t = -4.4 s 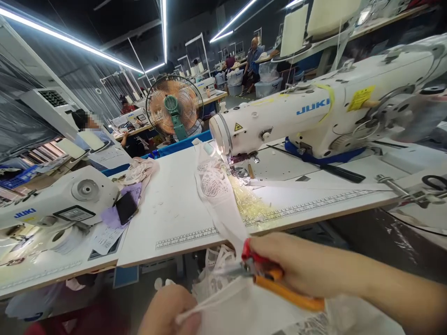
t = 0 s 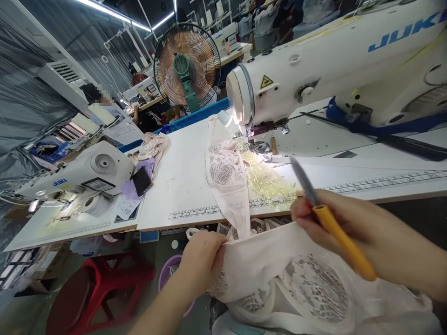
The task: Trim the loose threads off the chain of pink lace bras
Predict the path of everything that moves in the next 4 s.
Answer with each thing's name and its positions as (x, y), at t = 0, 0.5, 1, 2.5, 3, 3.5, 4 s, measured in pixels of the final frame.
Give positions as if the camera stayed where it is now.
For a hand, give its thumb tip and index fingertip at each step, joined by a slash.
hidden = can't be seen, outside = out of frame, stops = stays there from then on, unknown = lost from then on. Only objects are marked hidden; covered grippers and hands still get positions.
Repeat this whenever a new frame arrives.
scissors with red and orange handles: hidden hidden (264, 260) (305, 238) (318, 244) (330, 252) (317, 259)
pale pink lace bra: (262, 261) (254, 262) (243, 287) (268, 298) (259, 293) (251, 295) (249, 293)
left hand: (222, 248)/(229, 246) (218, 254)/(220, 254) (242, 264)/(247, 264) (252, 246)/(263, 231) (245, 240)/(255, 239) (239, 241)/(251, 233) (235, 237)/(247, 238)

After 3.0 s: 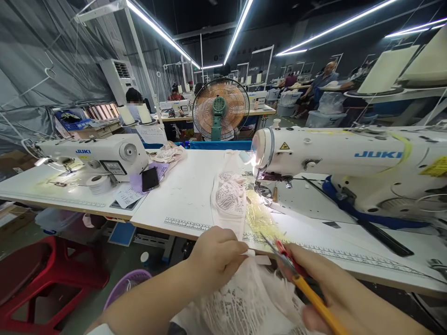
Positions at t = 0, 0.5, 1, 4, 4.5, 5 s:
scissors with red and orange handles: (299, 277) (306, 291) (296, 286) hidden hidden (290, 306)
pale pink lace bra: (244, 298) (238, 297) (237, 294) hidden hidden (242, 289)
left hand: (244, 252)/(251, 256) (238, 252)/(250, 248) (236, 247)/(246, 251) unknown
right hand: (290, 307)/(291, 287) (304, 325)/(315, 298) (302, 312)/(310, 299) unknown

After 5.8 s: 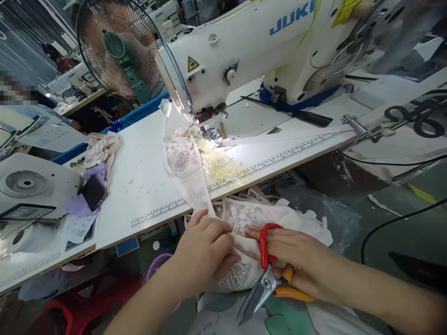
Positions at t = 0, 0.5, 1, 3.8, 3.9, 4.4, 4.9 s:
scissors with red and orange handles: (271, 273) (274, 261) (273, 254) (282, 230) (289, 223) (263, 213) (250, 225)
pale pink lace bra: (237, 265) (240, 273) (249, 274) (246, 277) (246, 282) (241, 286) (228, 284)
left hand: (237, 253)/(233, 249) (238, 263)/(245, 263) (241, 257)/(247, 258) (217, 248)/(215, 232) (222, 250)/(223, 234) (226, 246)/(220, 224) (218, 234)/(225, 250)
right hand: (275, 262)/(272, 275) (270, 256)/(286, 256) (272, 255)/(278, 256) (263, 239)/(275, 233) (260, 235)/(271, 228) (230, 234)/(245, 229) (220, 226)/(231, 227)

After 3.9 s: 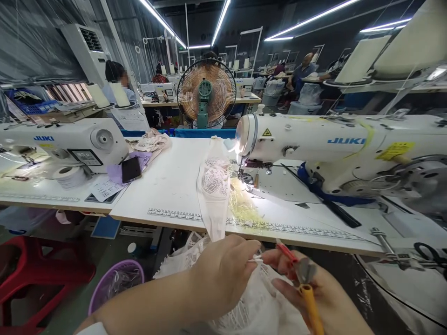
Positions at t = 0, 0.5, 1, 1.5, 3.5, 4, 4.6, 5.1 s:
scissors with red and orange handles: (302, 282) (293, 253) (277, 258) (258, 267) (236, 289) outside outside outside
pale pink lace bra: (251, 305) (251, 301) (236, 297) (218, 288) (197, 272) (198, 311) outside (228, 309)
left hand: (248, 262)/(262, 248) (248, 264)/(249, 244) (242, 251)/(240, 270) (228, 246)/(218, 256) (178, 228)/(173, 227) (145, 261)/(143, 259) (146, 284)/(143, 276) (181, 247)/(175, 242)
right hand: (270, 279)/(283, 279) (255, 256)/(271, 259) (246, 247)/(256, 253) (251, 288)/(261, 281) (247, 286)/(237, 289) outside outside (305, 325)/(308, 334)

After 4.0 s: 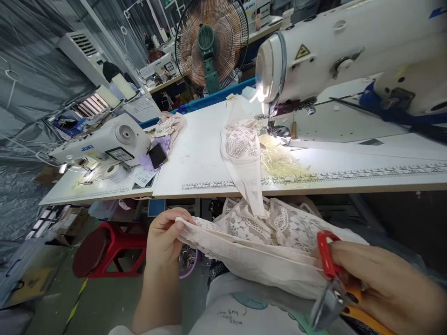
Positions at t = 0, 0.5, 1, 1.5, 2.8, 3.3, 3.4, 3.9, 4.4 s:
scissors with red and orange handles: (337, 287) outside (431, 284) hidden (350, 153) stops
pale pink lace bra: (244, 258) (271, 296) (276, 256) (257, 220) (234, 206) (227, 195) (228, 196) (234, 200) (241, 196)
left hand: (186, 223)/(184, 221) (193, 240)/(189, 235) (217, 210)/(211, 208) (211, 180)/(208, 182) (203, 191)/(206, 189) (208, 200)/(212, 192) (209, 205)/(213, 192) (205, 203)/(213, 201) (207, 196)/(219, 195)
right hand: (342, 278)/(346, 290) (405, 321)/(403, 326) (378, 268)/(382, 276) unknown

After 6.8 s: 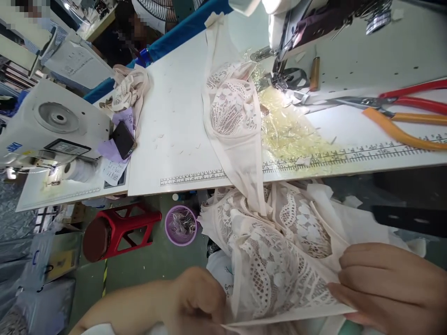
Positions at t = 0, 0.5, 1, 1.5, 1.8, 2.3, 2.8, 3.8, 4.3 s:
pale pink lace bra: (276, 284) (241, 285) (271, 293) (258, 300) (276, 319) outside (268, 311) (259, 317) (261, 290)

